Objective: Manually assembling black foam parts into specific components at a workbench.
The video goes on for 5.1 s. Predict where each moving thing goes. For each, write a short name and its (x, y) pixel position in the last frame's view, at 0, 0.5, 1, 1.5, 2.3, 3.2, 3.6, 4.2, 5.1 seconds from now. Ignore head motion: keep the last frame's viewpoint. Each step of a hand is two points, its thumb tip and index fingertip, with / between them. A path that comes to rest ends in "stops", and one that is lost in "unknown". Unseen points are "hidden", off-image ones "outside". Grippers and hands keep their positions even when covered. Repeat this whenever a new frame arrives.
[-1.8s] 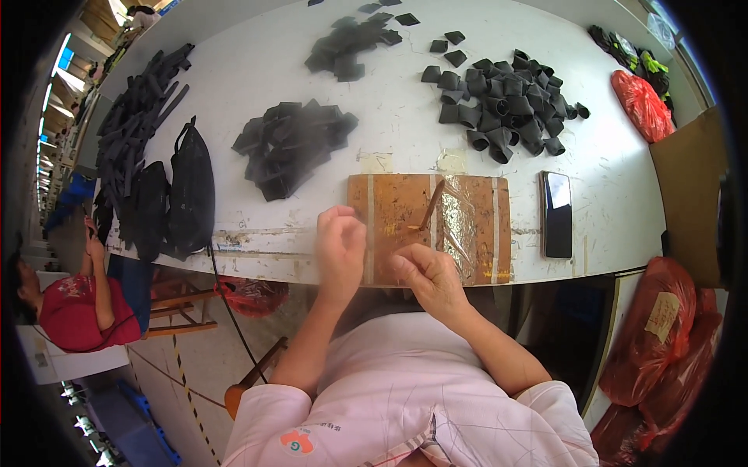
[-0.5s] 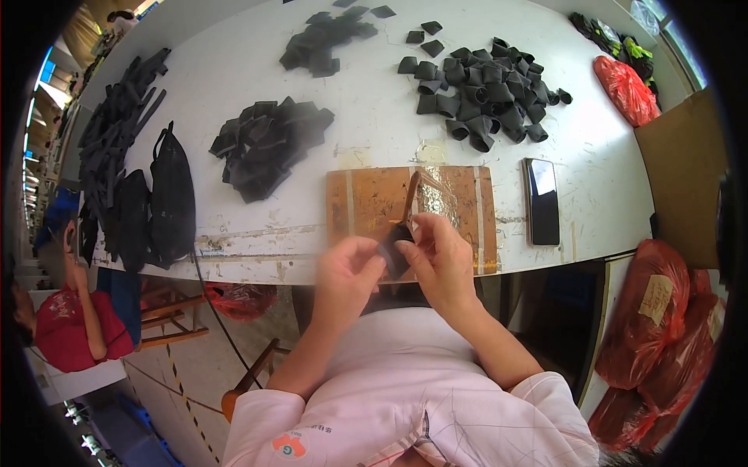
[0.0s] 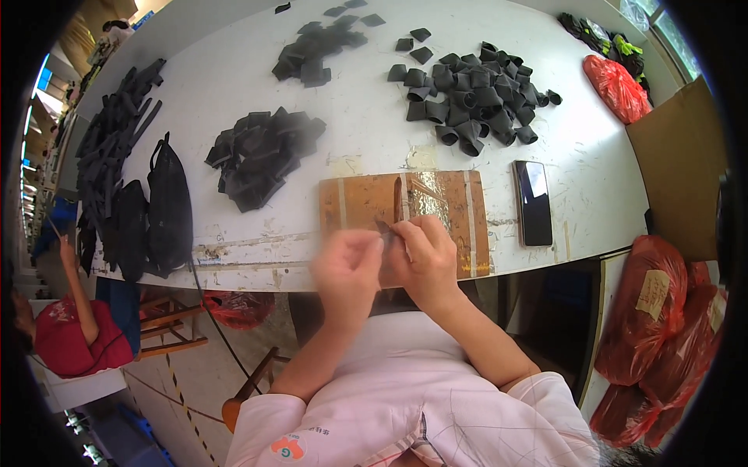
black foam sleeve: (387, 237) (392, 216) (400, 199) (386, 201) hidden hidden hidden hidden hidden
bunch of flat black foam pieces: (292, 138) (292, 138) (292, 138) (292, 138) (285, 135) (353, 186) (352, 193) stops
black foam sleeve: hidden hidden hidden hidden hidden hidden hidden (379, 235) (390, 208)
left hand: (374, 241)/(370, 235) (359, 204)/(368, 178) (392, 189)/(391, 161) (345, 201)/(349, 195) (305, 150)/(299, 141) (333, 186)/(329, 166) (313, 150)/(307, 151) (381, 245)/(378, 242) (356, 201)/(368, 187)
right hand: (396, 238)/(398, 233) (409, 188)/(406, 215) (404, 210)/(417, 172) (410, 208)/(410, 196) (433, 192)/(436, 188) (433, 194)/(435, 195) (431, 193)/(432, 195) (383, 261)/(394, 243) (408, 176)/(410, 210)

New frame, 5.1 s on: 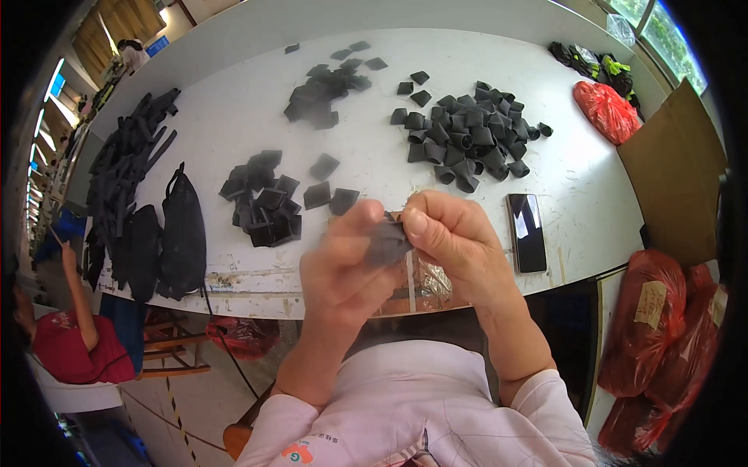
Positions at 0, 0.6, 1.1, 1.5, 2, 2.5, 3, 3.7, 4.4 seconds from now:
black foam sleeve: (389, 239) (402, 232) (389, 228) (375, 221) (376, 228) hidden hidden hidden hidden
black foam sleeve: (324, 167) (324, 167) (324, 167) (324, 167) (324, 167) (344, 202) (370, 246) (391, 268) (386, 227)
left hand: (361, 234)/(371, 222) (390, 227)/(393, 209) (398, 229)/(402, 214) (340, 217)/(352, 209) (339, 207)/(347, 200) (332, 164)/(327, 161) (351, 237)/(355, 238) (377, 272)/(373, 257) (358, 224)/(375, 205)
right hand: (404, 211)/(407, 241) (402, 240)/(413, 215) (394, 241)/(406, 228) (393, 241)/(401, 225) (408, 223)/(415, 223) (452, 245)/(439, 260) (384, 281)/(389, 267) (407, 267)/(407, 260) (405, 196)/(408, 230)

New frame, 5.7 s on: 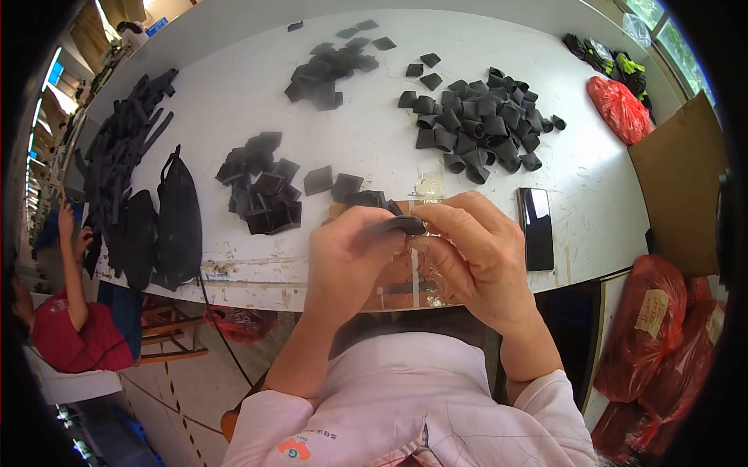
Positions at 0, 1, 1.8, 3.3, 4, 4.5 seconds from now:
black foam sleeve: (318, 180) (326, 177) (380, 253) (421, 230) (403, 226) (394, 222)
left hand: (399, 235)/(399, 220) (327, 184)/(324, 173) (375, 258)/(376, 254) (400, 218)/(402, 197) (386, 225)/(392, 206) (383, 223)/(388, 217)
right hand: (421, 242)/(429, 220) (484, 175)/(472, 177) (384, 269)/(390, 254) (417, 243)/(436, 206) (410, 239)/(422, 230) (416, 235)/(427, 235)

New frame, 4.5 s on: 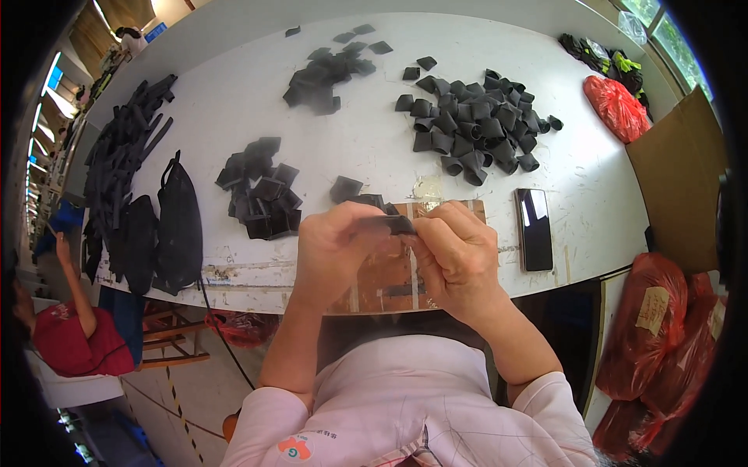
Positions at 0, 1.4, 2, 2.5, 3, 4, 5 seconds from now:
black foam sleeve: (345, 189) (346, 237) (336, 246) (384, 278) (413, 265) (401, 232) (394, 234)
left hand: (378, 227)/(382, 221) (333, 223)/(333, 221) (322, 243)/(323, 241) (368, 281)/(361, 256) (388, 260)/(393, 246) (372, 229)/(375, 207) (377, 218)/(384, 202)
right hand: (410, 238)/(421, 238) (349, 258)/(356, 244) (343, 261)/(350, 239) (398, 266)/(398, 264) (434, 242)/(434, 272) (405, 215)/(407, 242) (407, 251)/(415, 233)

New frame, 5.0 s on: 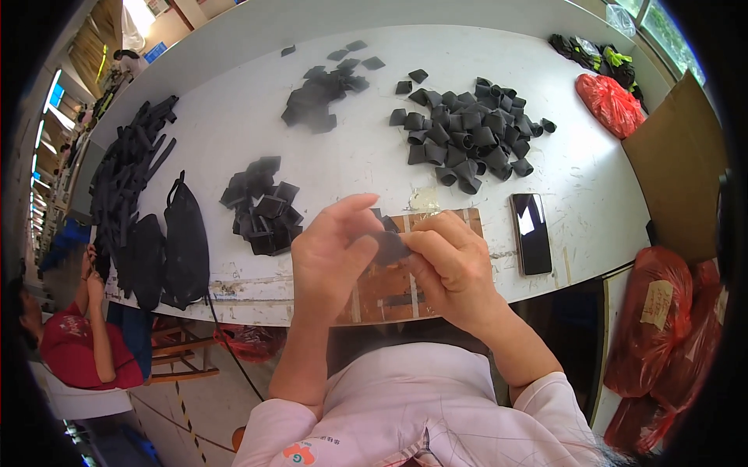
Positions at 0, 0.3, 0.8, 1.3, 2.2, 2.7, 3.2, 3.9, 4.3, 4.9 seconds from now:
black foam sleeve: hidden hidden hidden (389, 232) (399, 275) (397, 276) (397, 277) (386, 282) (393, 288) (390, 237)
left hand: (371, 232)/(377, 217) (375, 233)/(378, 227) (367, 227)/(372, 213) (381, 218)/(367, 217) (382, 288)/(383, 277) (380, 286)/(382, 277) (379, 288)/(380, 279) (382, 287)/(382, 285) (383, 288)/(378, 280) (357, 244)/(362, 223)
right hand: (401, 262)/(407, 244) (398, 259)/(404, 244) (406, 243)/(414, 240) (440, 251)/(432, 262) (406, 270)/(396, 275) (403, 274)/(393, 274) (404, 277)/(393, 279) (391, 305)/(399, 285) (407, 285)/(405, 275) (404, 225)/(412, 249)

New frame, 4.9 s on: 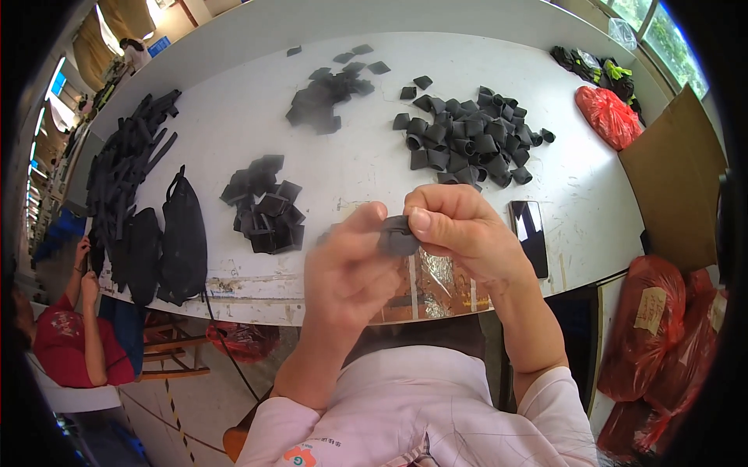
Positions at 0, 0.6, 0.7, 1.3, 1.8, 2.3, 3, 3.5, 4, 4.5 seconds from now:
black foam sleeve: (397, 236) (378, 237) (377, 237) (358, 238) (370, 247) (389, 246) (399, 241) (483, 95) (452, 80) (452, 80)
black foam sleeve: hidden hidden hidden hidden hidden hidden hidden (341, 256) (369, 277) (374, 278)
left hand: (368, 241)/(375, 220) (399, 236)/(408, 216) (399, 235)/(404, 220) (354, 224)/(356, 236) (353, 235)/(349, 246) (401, 240)/(405, 224) (392, 237)/(395, 228) (337, 267)/(334, 245) (354, 297)/(365, 292) (352, 276)/(349, 272)
right hand: (416, 223)/(421, 246) (396, 274)/(415, 231) (391, 274)/(413, 231) (406, 264)/(416, 237) (403, 247)/(401, 235) (408, 262)/(412, 238) (407, 250)/(416, 240) (452, 209)/(436, 220) (379, 274)/(369, 283) (385, 276)/(376, 275)

